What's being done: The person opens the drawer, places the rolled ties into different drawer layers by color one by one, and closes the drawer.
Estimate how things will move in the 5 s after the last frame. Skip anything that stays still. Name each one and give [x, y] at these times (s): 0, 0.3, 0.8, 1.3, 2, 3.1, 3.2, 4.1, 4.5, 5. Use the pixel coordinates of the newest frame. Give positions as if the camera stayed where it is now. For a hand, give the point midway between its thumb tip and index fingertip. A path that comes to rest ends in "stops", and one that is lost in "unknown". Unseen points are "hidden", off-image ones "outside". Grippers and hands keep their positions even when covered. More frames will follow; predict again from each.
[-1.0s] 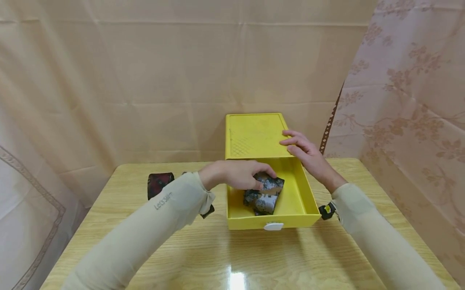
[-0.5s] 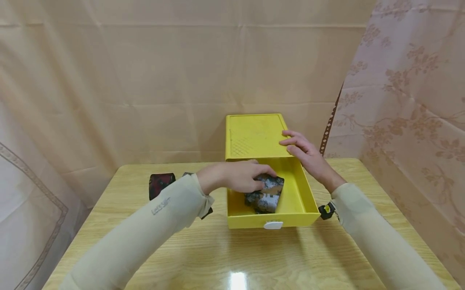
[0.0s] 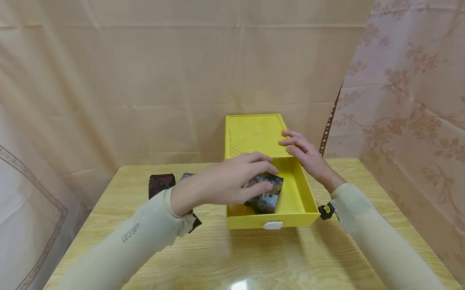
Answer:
yellow plastic drawer with white handle: [272, 199] [272, 199] [272, 199] [272, 199] [272, 199] [271, 198] [271, 198] [271, 197] [270, 194] [270, 189]
left hand: [275, 182] [274, 199] [279, 238] [293, 250] [289, 234] [289, 231] [289, 232] [289, 228] [289, 222] [288, 213]

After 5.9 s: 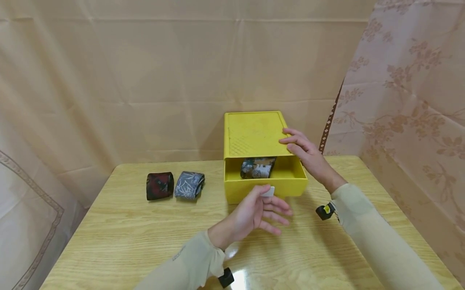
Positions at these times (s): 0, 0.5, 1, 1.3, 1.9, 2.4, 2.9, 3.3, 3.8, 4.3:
yellow plastic drawer with white handle: [265, 180] [265, 179] [265, 178] [264, 177] [264, 177] [264, 177] [264, 175] [263, 173] [261, 169] [261, 167]
left hand: [281, 198] [281, 195] [281, 193] [281, 192] [282, 192] [281, 190] [280, 185] [278, 181] [276, 174] [276, 171]

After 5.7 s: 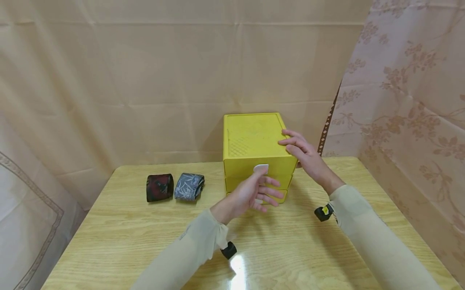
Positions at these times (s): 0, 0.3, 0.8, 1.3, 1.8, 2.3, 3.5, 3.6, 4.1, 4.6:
left hand: [275, 176] [273, 184] [269, 191] [266, 190] [266, 189] [266, 189] [268, 196] [268, 197] [268, 202] [269, 203]

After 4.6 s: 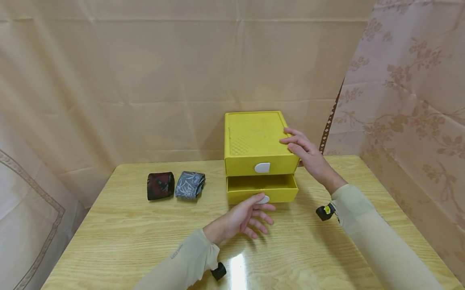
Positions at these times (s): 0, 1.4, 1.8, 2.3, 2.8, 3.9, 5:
yellow plastic drawer with white handle: [262, 191] [266, 202] [267, 207] [267, 211] stops
left hand: [270, 202] [278, 229] [278, 241] [278, 249] stops

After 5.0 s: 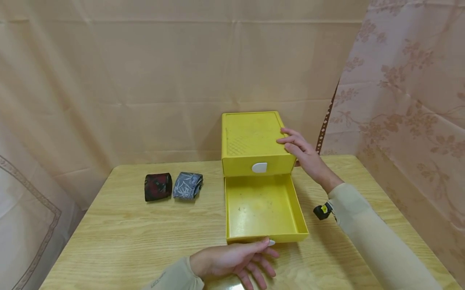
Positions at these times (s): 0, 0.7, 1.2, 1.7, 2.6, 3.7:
left hand: [274, 251] [265, 273] [244, 278] [221, 242] [182, 165] [186, 171]

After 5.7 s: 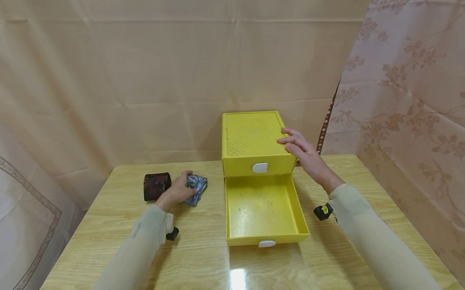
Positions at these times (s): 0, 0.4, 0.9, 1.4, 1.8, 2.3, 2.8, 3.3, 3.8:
blue-grey patterned rolled tie: [194, 189] [195, 190] [194, 190] [193, 190] [194, 194] [195, 197] [197, 200] [199, 206] [199, 207]
left hand: [195, 180] [195, 180] [196, 180] [196, 181] [197, 185] [196, 188] [200, 191] [201, 197] [200, 198]

